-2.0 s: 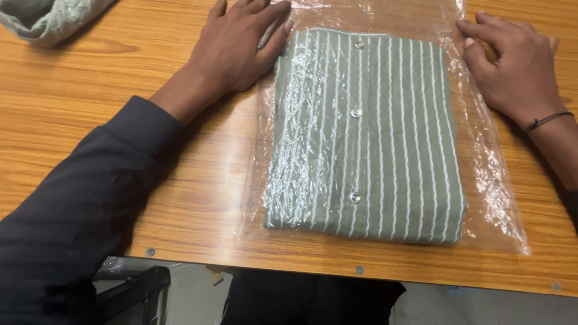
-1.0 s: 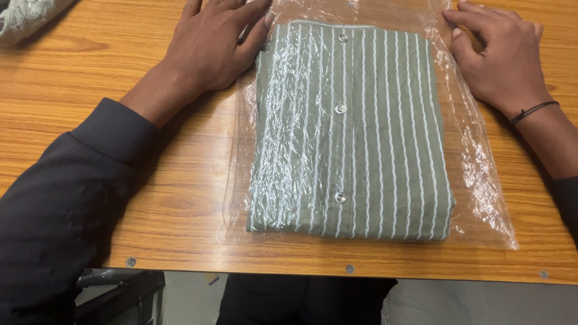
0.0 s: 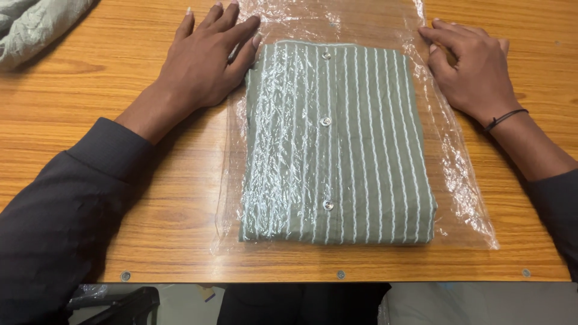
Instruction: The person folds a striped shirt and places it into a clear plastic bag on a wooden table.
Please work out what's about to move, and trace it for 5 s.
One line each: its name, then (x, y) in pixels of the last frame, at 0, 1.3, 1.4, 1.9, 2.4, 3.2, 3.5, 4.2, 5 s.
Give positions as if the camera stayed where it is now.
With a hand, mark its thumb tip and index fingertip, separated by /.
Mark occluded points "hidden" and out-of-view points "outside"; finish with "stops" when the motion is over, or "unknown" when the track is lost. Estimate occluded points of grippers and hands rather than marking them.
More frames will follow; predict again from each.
left hand: (251, 45)/(252, 17) (251, 45)/(254, 19) (250, 45)/(253, 19) (252, 44)/(254, 19) (251, 46)/(254, 19) (253, 45)/(256, 18) (250, 46)/(254, 21) (249, 44)/(254, 35) (254, 45)/(258, 33)
right hand: (439, 53)/(426, 38) (436, 51)/(423, 35) (437, 51)/(424, 35) (437, 51)/(424, 35) (435, 52)/(424, 35) (433, 50)/(425, 34) (437, 52)/(422, 37) (443, 50)/(439, 56) (443, 52)/(438, 58)

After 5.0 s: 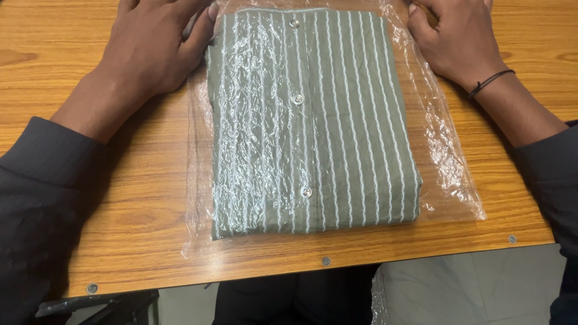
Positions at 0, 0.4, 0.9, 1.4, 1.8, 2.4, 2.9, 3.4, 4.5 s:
green striped shirt in clear plastic bag: (309, 115) (309, 115) (309, 115) (309, 115) (309, 115) (309, 115) (309, 115) (303, 168) (288, 146)
left hand: (207, 15)/(213, 1) (202, 18)/outside (203, 17)/outside (203, 14)/outside (203, 14)/outside (200, 16)/outside (218, 26)/(227, 13) outside/(170, 2) (198, 5)/(187, 11)
right hand: (425, 14)/(419, 23) (420, 19)/(403, 4) (415, 15)/(399, 1) (418, 14)/outside (419, 15)/(403, 1) (421, 15)/(405, 2) (418, 19)/(406, 11) (410, 9)/(419, 23) (392, 23)/(394, 32)

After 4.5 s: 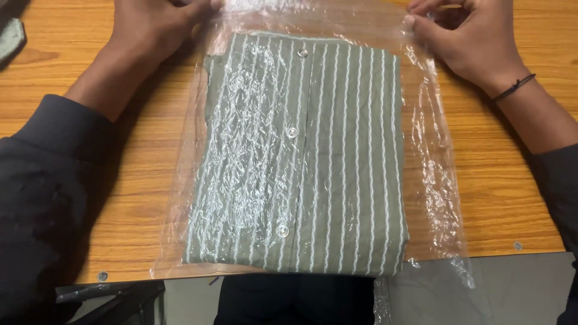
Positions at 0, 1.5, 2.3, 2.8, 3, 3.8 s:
green striped shirt in clear plastic bag: (303, 147) (302, 149) (361, 18) (350, 185) (338, 287) (234, 209)
left hand: outside/(204, 5) (294, 154)/(322, 88) unknown
right hand: (420, 17)/(421, 27) (429, 7)/(417, 0) (485, 43)/(499, 20) outside (435, 319)/(411, 300) (317, 167)/(304, 159)

